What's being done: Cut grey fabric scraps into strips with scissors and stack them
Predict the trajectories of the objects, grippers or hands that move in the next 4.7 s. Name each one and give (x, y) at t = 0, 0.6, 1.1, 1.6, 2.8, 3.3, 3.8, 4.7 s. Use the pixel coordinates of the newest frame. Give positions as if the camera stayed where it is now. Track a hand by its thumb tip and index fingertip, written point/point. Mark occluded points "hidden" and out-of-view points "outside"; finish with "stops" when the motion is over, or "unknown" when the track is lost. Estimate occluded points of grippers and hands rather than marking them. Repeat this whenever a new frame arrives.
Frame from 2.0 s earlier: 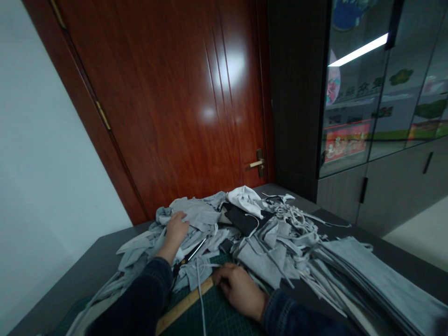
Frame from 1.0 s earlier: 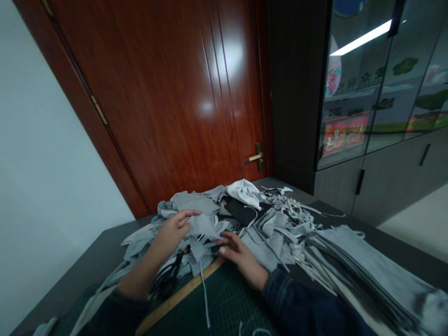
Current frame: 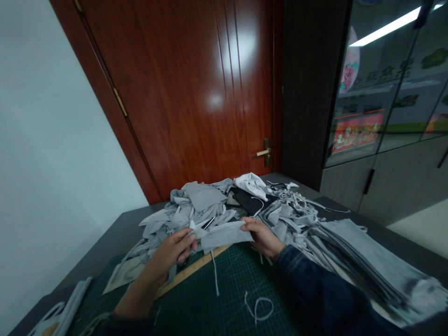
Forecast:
grey fabric strip: (224, 235) (230, 261) (244, 236) (218, 271) (229, 271) (232, 271) (235, 273) (233, 261)
black-handled scissors: (205, 226) (205, 226) (205, 226) (189, 240) (175, 252) (195, 271) stops
left hand: (198, 235)/(197, 244) (209, 240)/(209, 250) (180, 274)/(185, 273) (182, 259)/(186, 249) (191, 267)/(193, 257) (194, 276)/(204, 294) unknown
right hand: (241, 230)/(243, 230) (224, 260)/(226, 258) (236, 224)/(237, 230) (224, 281)/(221, 284) (221, 262)/(218, 249) (226, 246)/(223, 228) (228, 254)/(221, 231) (230, 240)/(233, 227)

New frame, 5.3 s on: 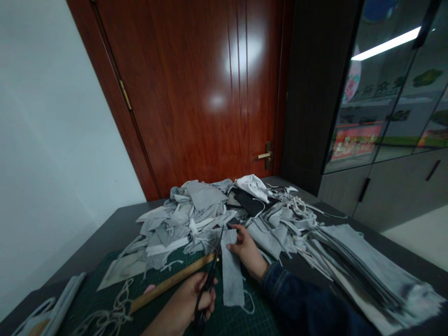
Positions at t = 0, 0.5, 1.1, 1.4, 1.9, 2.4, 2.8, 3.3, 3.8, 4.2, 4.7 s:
grey fabric strip: (232, 268) (229, 273) (229, 274) (236, 269) (228, 262) (231, 240) (222, 259) (219, 291) (258, 260) stops
black-handled scissors: (214, 267) (215, 269) (212, 267) (187, 239) (185, 243) stops
pink tailor's chalk: (150, 288) (150, 288) (150, 288) (150, 288) (150, 288) (150, 288) (150, 288) (150, 288) (150, 288) (151, 296) (220, 267)
left hand: (213, 301)/(217, 287) (217, 304)/(216, 288) (214, 293)/(216, 286) (168, 263)/(180, 245) (198, 251)/(201, 241) (221, 255)/(218, 254) (207, 258)/(200, 257) (156, 260)/(158, 265) unknown
right hand: (227, 248)/(231, 228) (226, 251)/(229, 234) (227, 251)/(229, 236) (228, 248)/(227, 240) (228, 239)/(225, 235) (241, 226)/(244, 222) (240, 254)/(239, 244) (243, 267)/(234, 261) (231, 319)/(210, 304) (232, 318)/(210, 305) (232, 334)/(222, 293)

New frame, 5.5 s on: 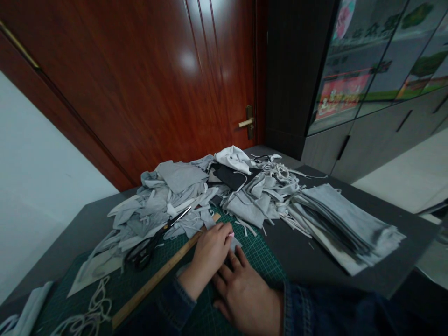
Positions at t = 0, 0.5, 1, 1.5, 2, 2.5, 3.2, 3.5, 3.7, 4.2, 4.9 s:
pink tailor's chalk: (231, 235) (224, 234) (227, 235) (226, 235) (228, 235) (223, 239) (216, 246) (216, 246) (216, 247) (206, 257) (197, 266)
left hand: (229, 235)/(230, 238) (222, 234)/(224, 236) (225, 234)/(227, 237) (224, 235)/(225, 238) (225, 235)/(226, 238) (220, 238)/(222, 241) (214, 246)/(217, 249) (213, 245)/(217, 246) (212, 247)/(217, 246) (203, 256)/(206, 260) (193, 267)/(197, 271)
right hand: (212, 310)/(206, 270) (213, 296)/(209, 258) (229, 271)/(223, 248) (241, 242)/(230, 241) (233, 244)/(226, 228) (234, 242)/(224, 235) (232, 243)/(222, 242) (230, 245)/(211, 233) (224, 253)/(208, 234) (223, 255)/(209, 238) (212, 267)/(199, 246)

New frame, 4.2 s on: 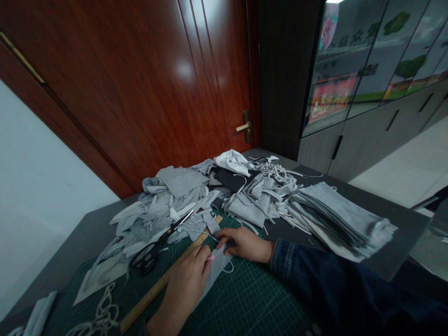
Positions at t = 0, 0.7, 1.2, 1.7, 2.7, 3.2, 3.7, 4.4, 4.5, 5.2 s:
grey fabric strip: (216, 267) (216, 267) (216, 267) (216, 267) (216, 267) (203, 271) (205, 271) (203, 247) (201, 250) (192, 254)
black-handled scissors: (165, 237) (165, 237) (165, 237) (165, 237) (164, 240) (165, 241) (165, 241) (166, 240) (165, 235) (176, 228)
pink tailor's chalk: (211, 258) (196, 271) (187, 284) (157, 312) outside stops
left hand: (207, 258)/(211, 261) (198, 268)/(202, 273) (195, 273)/(201, 272) (176, 292)/(180, 300) (152, 278)/(158, 274) (144, 269)/(150, 249) unknown
right hand: (227, 256)/(212, 239) (217, 268)/(203, 248) (205, 279)/(189, 262) (206, 282)/(190, 259) (218, 283)/(200, 285) (233, 233)/(225, 228) (227, 236)/(224, 232) (209, 216)/(210, 219) (205, 216)/(207, 219) (204, 262)/(193, 242)

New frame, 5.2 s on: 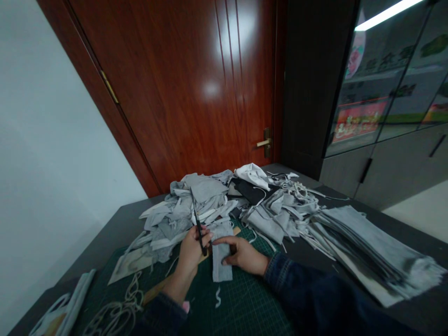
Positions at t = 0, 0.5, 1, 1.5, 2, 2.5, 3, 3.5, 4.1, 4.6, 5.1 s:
grey fabric strip: (222, 250) (232, 231) (249, 209) (239, 225) (235, 232) (236, 232) (235, 236) stops
black-handled scissors: (199, 229) (208, 265) (234, 244) (201, 230) (203, 259) (213, 290) (215, 285) stops
left hand: (215, 233)/(207, 229) (210, 300)/(212, 290) (243, 267)/(244, 255) (214, 228)/(207, 224) (209, 278)/(209, 274) outside/(214, 318) (211, 321)/(214, 323) (211, 317)/(214, 323) (212, 320)/(215, 323) (214, 320)/(215, 323) (222, 310)/(217, 320)
right hand: (223, 266)/(213, 245) (234, 240)/(231, 212) (249, 219)/(252, 192) (241, 236)/(236, 207) (236, 248)/(233, 215) (237, 248)/(234, 213) (235, 254)/(230, 217) (234, 256)/(230, 218) stops

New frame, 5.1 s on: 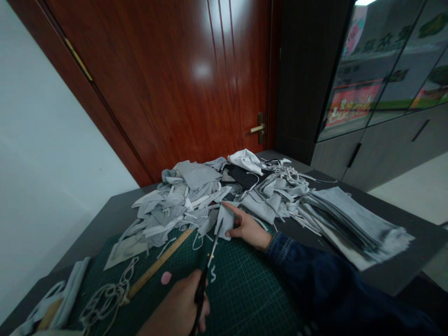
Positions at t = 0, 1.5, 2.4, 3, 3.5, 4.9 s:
grey fabric strip: (225, 221) (221, 229) (220, 232) (226, 224) (224, 229) (222, 233)
black-handled scissors: (207, 262) hidden (206, 257) (212, 255) stops
right hand: (226, 239)/(221, 203) (223, 248)/(216, 208) (223, 254)/(216, 208) (225, 225)/(222, 205) (223, 229)/(220, 207) (220, 238)/(218, 205)

